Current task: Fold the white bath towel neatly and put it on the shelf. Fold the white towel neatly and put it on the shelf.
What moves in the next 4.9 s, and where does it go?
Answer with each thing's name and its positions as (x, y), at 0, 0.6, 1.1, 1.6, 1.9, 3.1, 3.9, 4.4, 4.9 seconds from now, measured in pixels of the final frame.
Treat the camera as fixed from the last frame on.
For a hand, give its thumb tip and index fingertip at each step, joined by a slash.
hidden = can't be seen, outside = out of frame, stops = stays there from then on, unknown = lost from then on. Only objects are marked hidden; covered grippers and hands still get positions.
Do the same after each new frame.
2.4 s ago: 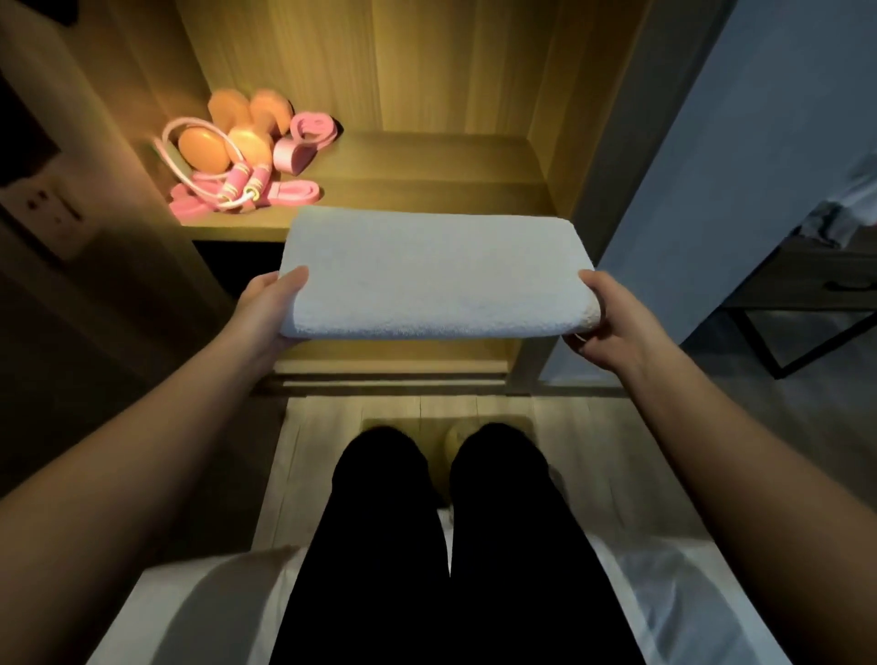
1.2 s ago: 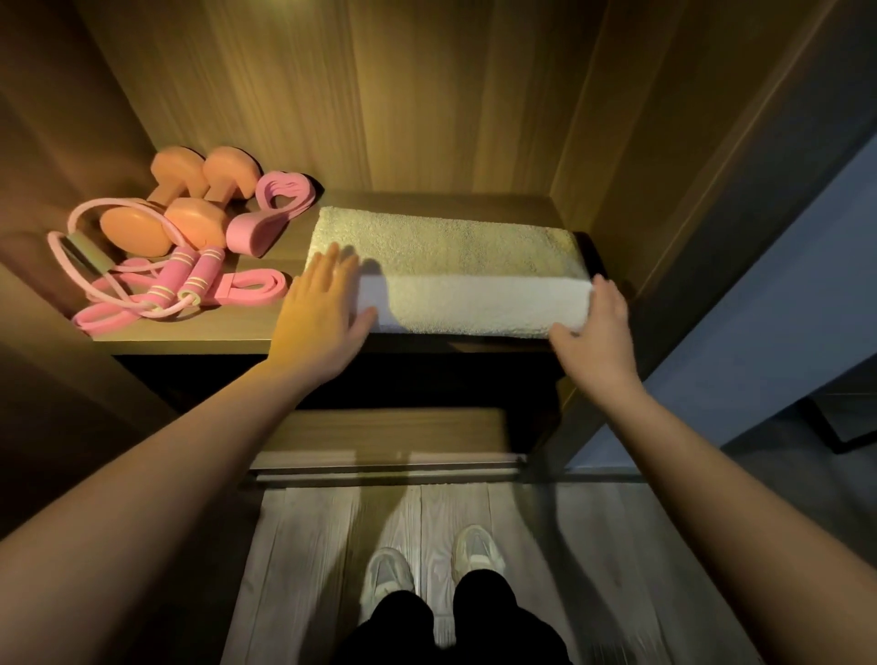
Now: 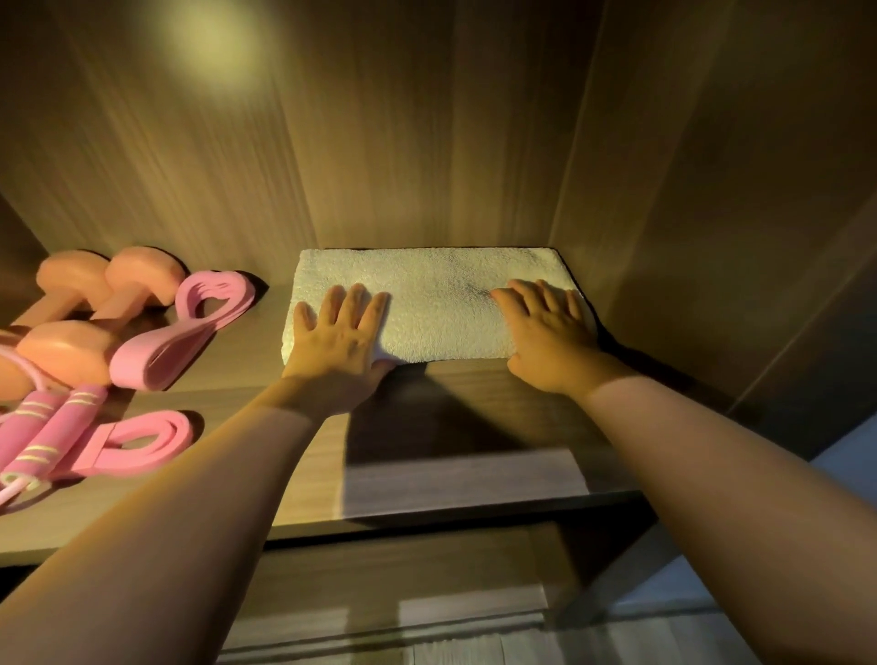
folded white bath towel: (436, 304) (432, 290) (434, 290) (442, 206) (442, 206) hidden hidden hidden hidden
left hand: (403, 355)/(384, 284) (411, 328)/(390, 273) (426, 344)/(419, 265) (393, 428)/(366, 321) unknown
right hand: (521, 346)/(495, 286) (486, 318)/(484, 264) (478, 340)/(465, 266) (518, 393)/(503, 330) unknown

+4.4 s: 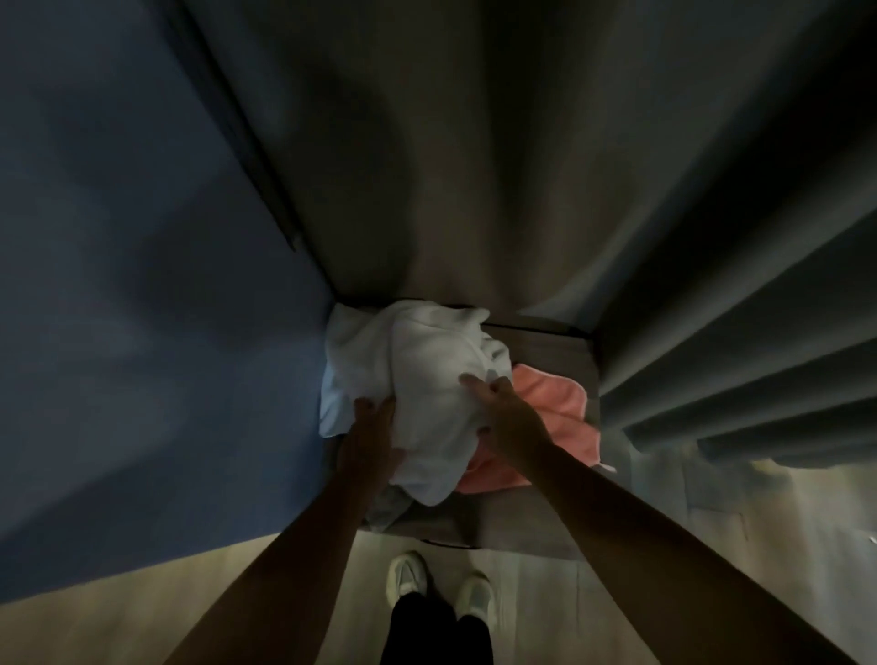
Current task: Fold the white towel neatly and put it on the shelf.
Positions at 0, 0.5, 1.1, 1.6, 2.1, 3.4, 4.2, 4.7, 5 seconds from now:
loose white towel with black tag: (418, 391) (396, 391) (417, 372) (433, 330) (342, 91) hidden hidden hidden hidden
left hand: (404, 447)/(386, 394) (388, 313)/(391, 289) (405, 396)/(381, 349) (358, 289)/(359, 267) unknown
right hand: (474, 421)/(464, 374) (391, 358)/(401, 282) (462, 344)/(478, 297) (513, 319)/(520, 283) outside unknown

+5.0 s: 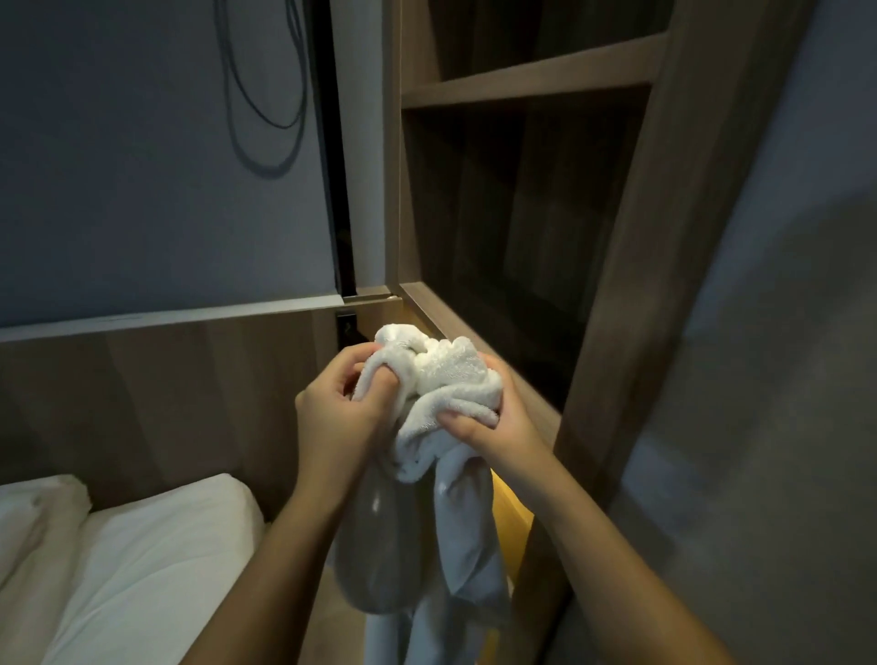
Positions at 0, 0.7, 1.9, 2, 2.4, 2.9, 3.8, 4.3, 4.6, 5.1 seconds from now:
loose white towel with black tag: (425, 480) (392, 362) (176, 541) (188, 585) (198, 591) (230, 598) (230, 541) (229, 547) (251, 523) (247, 535)
left hand: (387, 358)/(393, 345) (412, 317)/(423, 310) (206, 490)/(213, 496) (231, 536)/(233, 539) (237, 547)/(255, 547) (254, 538)/(262, 529) (301, 450)/(298, 448) (256, 503)/(293, 469) (283, 424)/(291, 433) (286, 414)/(285, 422)
right hand: (432, 412)/(458, 350) (415, 337)/(450, 326) (194, 522)/(241, 514) (209, 569)/(244, 559) (236, 558)/(261, 567) (279, 573)/(280, 568) (250, 500)/(270, 483) (301, 479)/(291, 476) (308, 494)/(307, 485) (306, 478)/(301, 473)

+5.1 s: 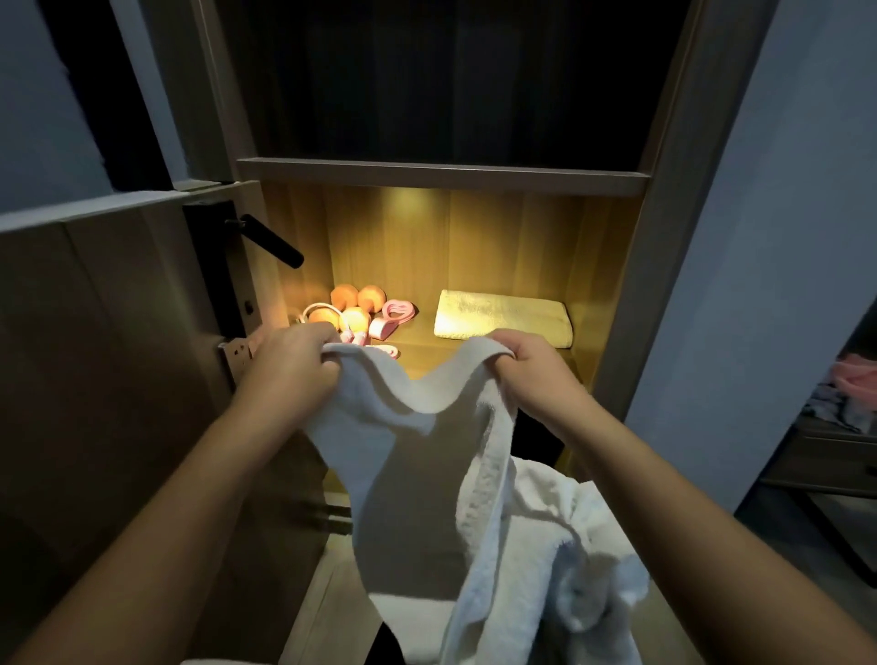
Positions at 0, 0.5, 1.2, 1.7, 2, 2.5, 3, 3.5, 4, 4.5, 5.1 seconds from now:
loose white towel with black tag: (473, 514) (486, 510) (483, 505) (483, 485) (487, 491) (468, 411) (449, 318) (458, 340) (461, 375) (467, 377) (459, 373)
left hand: (326, 350)/(339, 358) (443, 364)/(433, 378) (475, 356)/(472, 366) (430, 323)/(433, 298) (485, 374)/(481, 359) (420, 204)/(414, 232) (437, 119)/(434, 127) (502, 158)/(492, 182) (436, 196)/(432, 180) (447, 201)/(446, 231) (379, 177)/(384, 209)
right hand: (496, 354)/(470, 364) (471, 351)/(469, 366) (489, 334)/(474, 337) (557, 372)/(546, 379) (528, 359)/(496, 360) (551, 309)/(543, 296) (589, 152)/(573, 165) (524, 179)/(527, 193) (580, 243)/(563, 262) (550, 259)/(544, 273) (640, 306)/(639, 323)

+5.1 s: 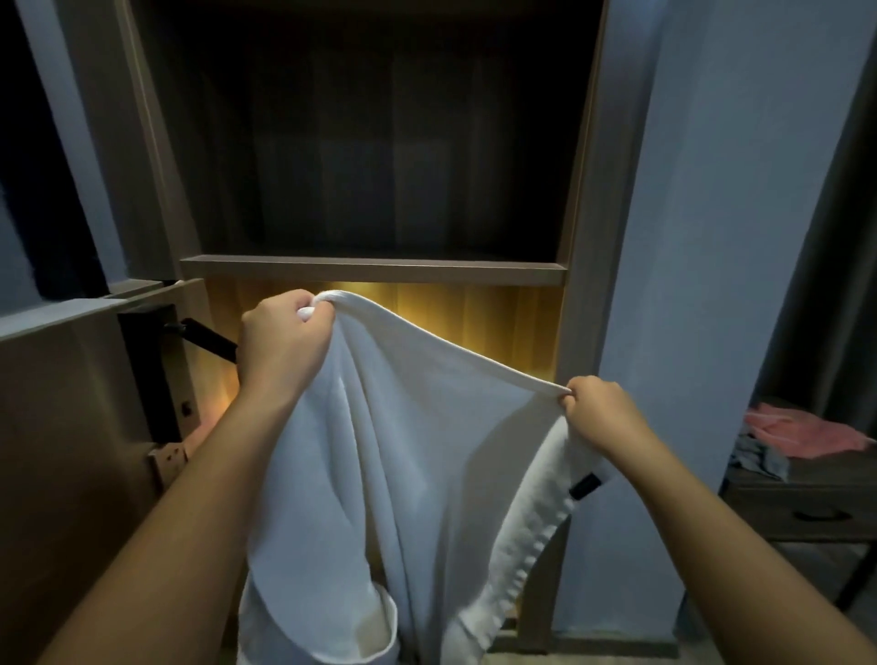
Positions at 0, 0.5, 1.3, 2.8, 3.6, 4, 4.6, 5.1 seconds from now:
loose white towel with black tag: (404, 473) (401, 440) (419, 515) outside outside outside outside outside
left hand: (319, 293)/(326, 320) (383, 219)/(391, 254) (447, 305)/(426, 341) (373, 564)/(372, 555) (438, 570)/(446, 582) (442, 572)/(459, 576) (477, 604)/(460, 581) (474, 599)/(460, 603)
right hand: (568, 392)/(569, 406) (514, 255)/(463, 242) (499, 341)/(461, 349) (477, 624)/(458, 618) (453, 582)/(444, 592) (463, 570)/(465, 582) (475, 567)/(481, 570) (473, 581)/(467, 566)

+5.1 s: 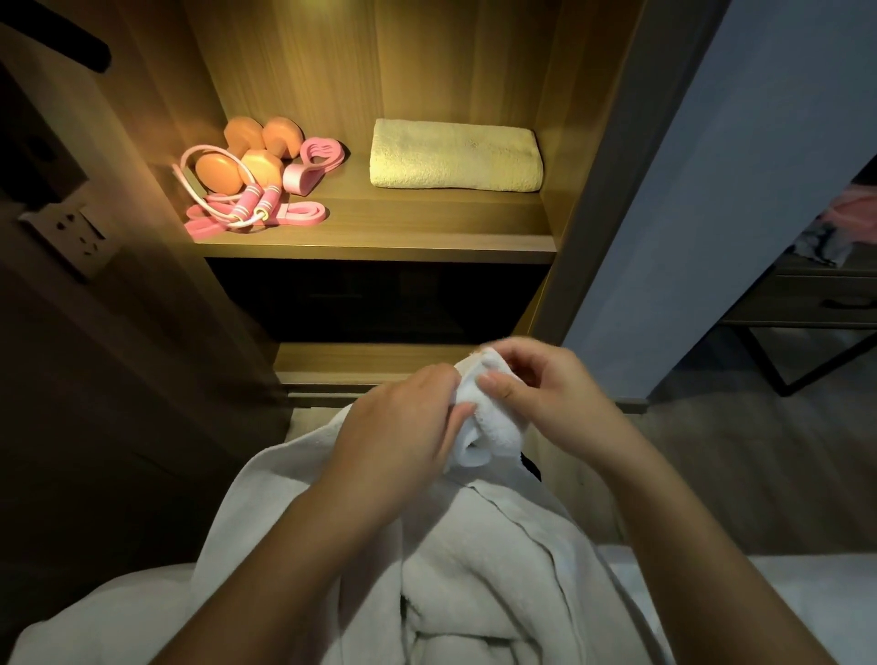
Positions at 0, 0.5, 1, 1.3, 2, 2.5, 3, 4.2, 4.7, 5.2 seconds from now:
loose white towel with black tag: (445, 521) (457, 404) (473, 223) (485, 306) (441, 434) (440, 447) (439, 436) (437, 421) (451, 427) (479, 410)
left hand: (477, 397)/(458, 400) (473, 260)/(448, 285) (426, 143)/(407, 169) (378, 158)/(392, 167) (433, 314)/(426, 328) (455, 360)/(426, 363) (429, 329)/(385, 349) (396, 330)/(379, 349) (477, 354)/(469, 331) (414, 372)/(400, 371)
right hand: (476, 375)/(470, 359) (498, 130)/(491, 158) outside outside/(602, 28) (467, 364)/(463, 312) (498, 323)/(507, 335) (522, 296)/(534, 316) (529, 310)/(531, 290) (484, 343)/(459, 305) (512, 308)/(519, 303)

